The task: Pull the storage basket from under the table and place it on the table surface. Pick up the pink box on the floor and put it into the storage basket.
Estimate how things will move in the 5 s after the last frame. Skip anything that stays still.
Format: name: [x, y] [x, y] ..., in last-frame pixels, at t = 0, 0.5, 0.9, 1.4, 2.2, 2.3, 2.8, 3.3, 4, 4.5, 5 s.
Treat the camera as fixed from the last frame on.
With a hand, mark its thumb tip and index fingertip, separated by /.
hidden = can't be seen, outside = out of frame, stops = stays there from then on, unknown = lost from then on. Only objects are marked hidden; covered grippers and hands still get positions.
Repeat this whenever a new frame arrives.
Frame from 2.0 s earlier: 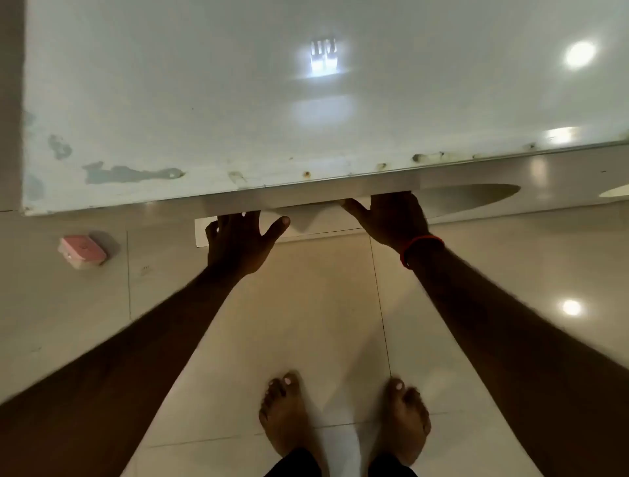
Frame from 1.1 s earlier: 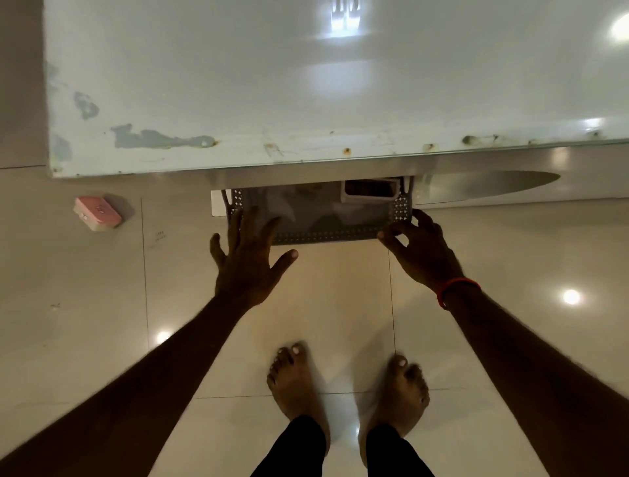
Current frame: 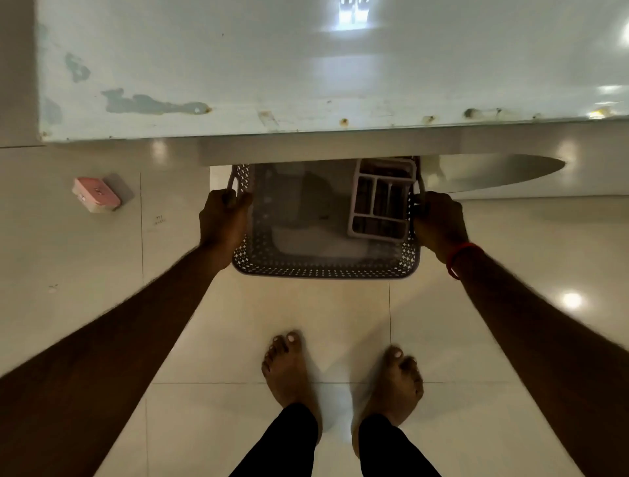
grey perforated storage basket: [325, 214] [336, 264] [351, 298] [373, 299] [381, 47] [382, 44] outside outside stops
left hand: [250, 189]/[242, 208] [232, 251]/[228, 257] [198, 289]/[200, 290] [51, 309]/[106, 291] unknown
right hand: [410, 207]/[411, 212] [449, 274]/[447, 271] [524, 324]/[514, 304] outside outside outside outside outside unknown

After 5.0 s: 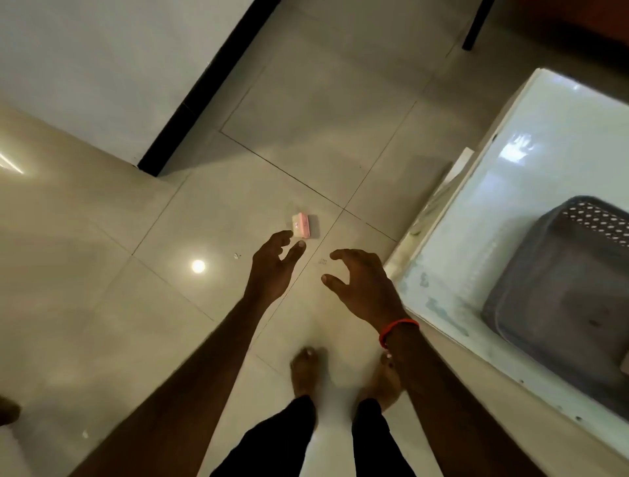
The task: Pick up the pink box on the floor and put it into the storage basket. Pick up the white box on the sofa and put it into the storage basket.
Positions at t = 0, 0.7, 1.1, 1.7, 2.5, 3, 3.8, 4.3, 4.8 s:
small pink box: [301, 225] [301, 225] [298, 222] [313, 203] [578, 262] [520, 295] [505, 303] stops
left hand: [302, 243]/[291, 234] [291, 216]/[286, 215] [301, 220]/[298, 216] [306, 201]/[311, 200] [550, 240]/[544, 234] [542, 277]/[520, 265] [530, 227]/[536, 135] unknown
right hand: [324, 276]/[331, 254] [294, 230]/[307, 220] [293, 231]/[303, 225] [297, 210]/[316, 198] [541, 264]/[601, 257] [502, 304]/[544, 292] [564, 248]/outside unknown

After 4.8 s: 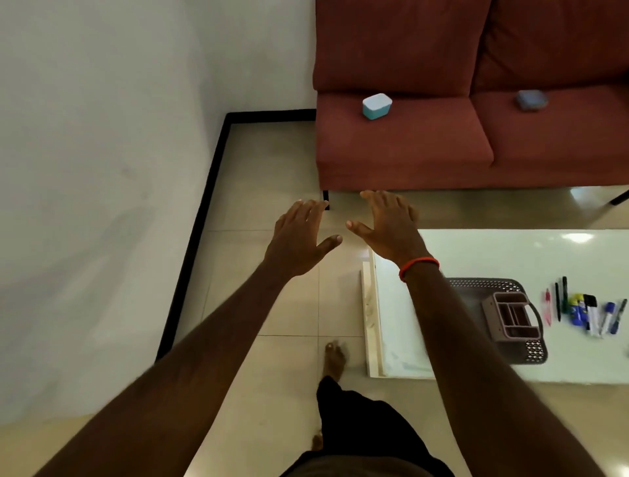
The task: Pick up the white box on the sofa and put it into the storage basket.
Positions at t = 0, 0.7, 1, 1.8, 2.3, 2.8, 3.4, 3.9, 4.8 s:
teal box with white lid: [376, 105] [376, 105] [376, 105] [376, 105] [376, 102] [378, 110] [422, 115] [456, 162] [482, 286]
left hand: [341, 235]/[322, 204] [339, 143]/[328, 124] [340, 106]/[332, 92] [365, 77]/[362, 71] [373, 90]/[371, 86] [375, 100]/[375, 99] [412, 102]/[420, 100] [447, 150]/[455, 147] [488, 267]/[498, 279]
right hand: [349, 221]/[364, 194] [349, 139]/[364, 123] [346, 110]/[363, 97] [369, 76]/[383, 73] [378, 92]/[388, 89] [373, 104]/[384, 99] [409, 109]/[429, 105] [441, 150]/[462, 152] [464, 263]/[488, 290]

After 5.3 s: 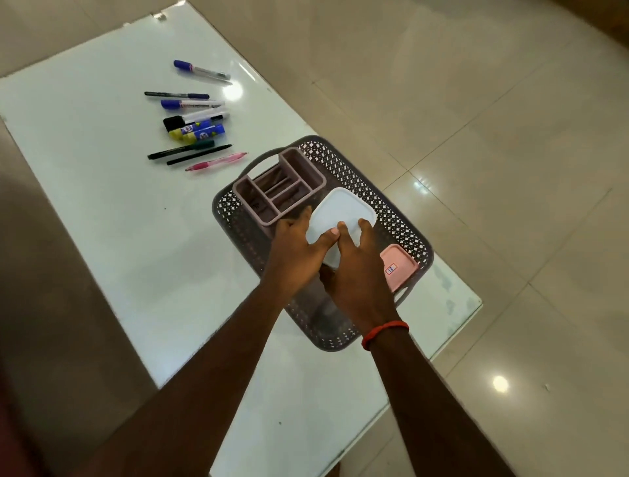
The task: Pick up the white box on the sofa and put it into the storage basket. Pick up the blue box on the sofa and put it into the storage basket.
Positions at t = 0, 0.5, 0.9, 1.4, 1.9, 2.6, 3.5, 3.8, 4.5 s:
left hand: [337, 223]/[309, 205] [342, 236]/[318, 206] [282, 281]/[270, 245] unknown
right hand: [318, 265]/[342, 221] [329, 243]/[354, 219] [276, 282]/[300, 250] unknown

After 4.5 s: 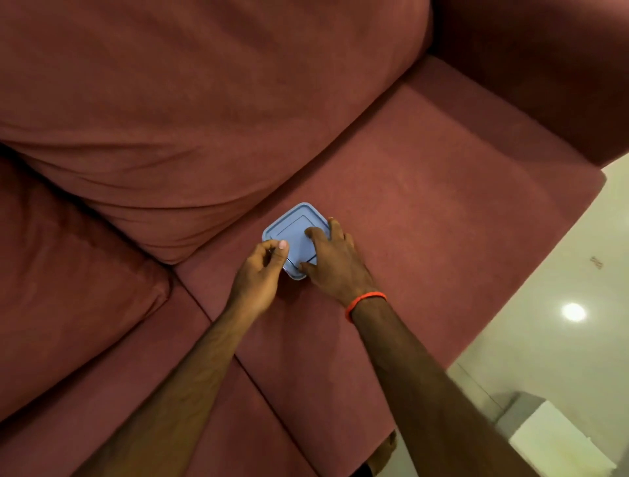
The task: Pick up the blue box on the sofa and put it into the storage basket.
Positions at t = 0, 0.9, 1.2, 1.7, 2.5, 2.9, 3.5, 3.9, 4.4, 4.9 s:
square blue box: [298, 240] outside hidden hidden hidden hidden outside outside outside outside
right hand: [301, 264]/[310, 230] outside unknown

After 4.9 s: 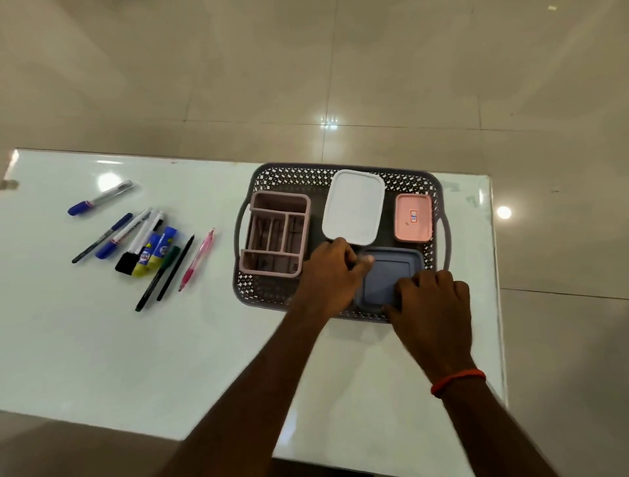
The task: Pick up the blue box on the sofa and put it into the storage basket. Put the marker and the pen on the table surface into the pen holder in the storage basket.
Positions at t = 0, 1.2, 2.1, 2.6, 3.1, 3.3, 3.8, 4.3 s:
white marker with black cap: [137, 243] [137, 243] [142, 248] [106, 253] [73, 234] [142, 231] [249, 247] [290, 264]
white marker with black cap: [145, 244] [145, 244] [162, 239] [159, 235] [157, 234] [247, 230] [302, 259] [304, 258]
left hand: [370, 257]/[350, 264] [108, 270]/[112, 269] [118, 273]/[118, 259] [74, 273]/[73, 256] [29, 228]/[17, 213] [93, 223]/[93, 209] [217, 238]/[221, 224] [276, 270]/[279, 244]
right hand: [391, 303]/[404, 297] [115, 284]/[135, 265] [130, 266]/[131, 251] [128, 266]/[121, 262] [123, 231]/[126, 219] [232, 220]/[231, 203] [288, 261]/[298, 247] [299, 278]/[307, 264]

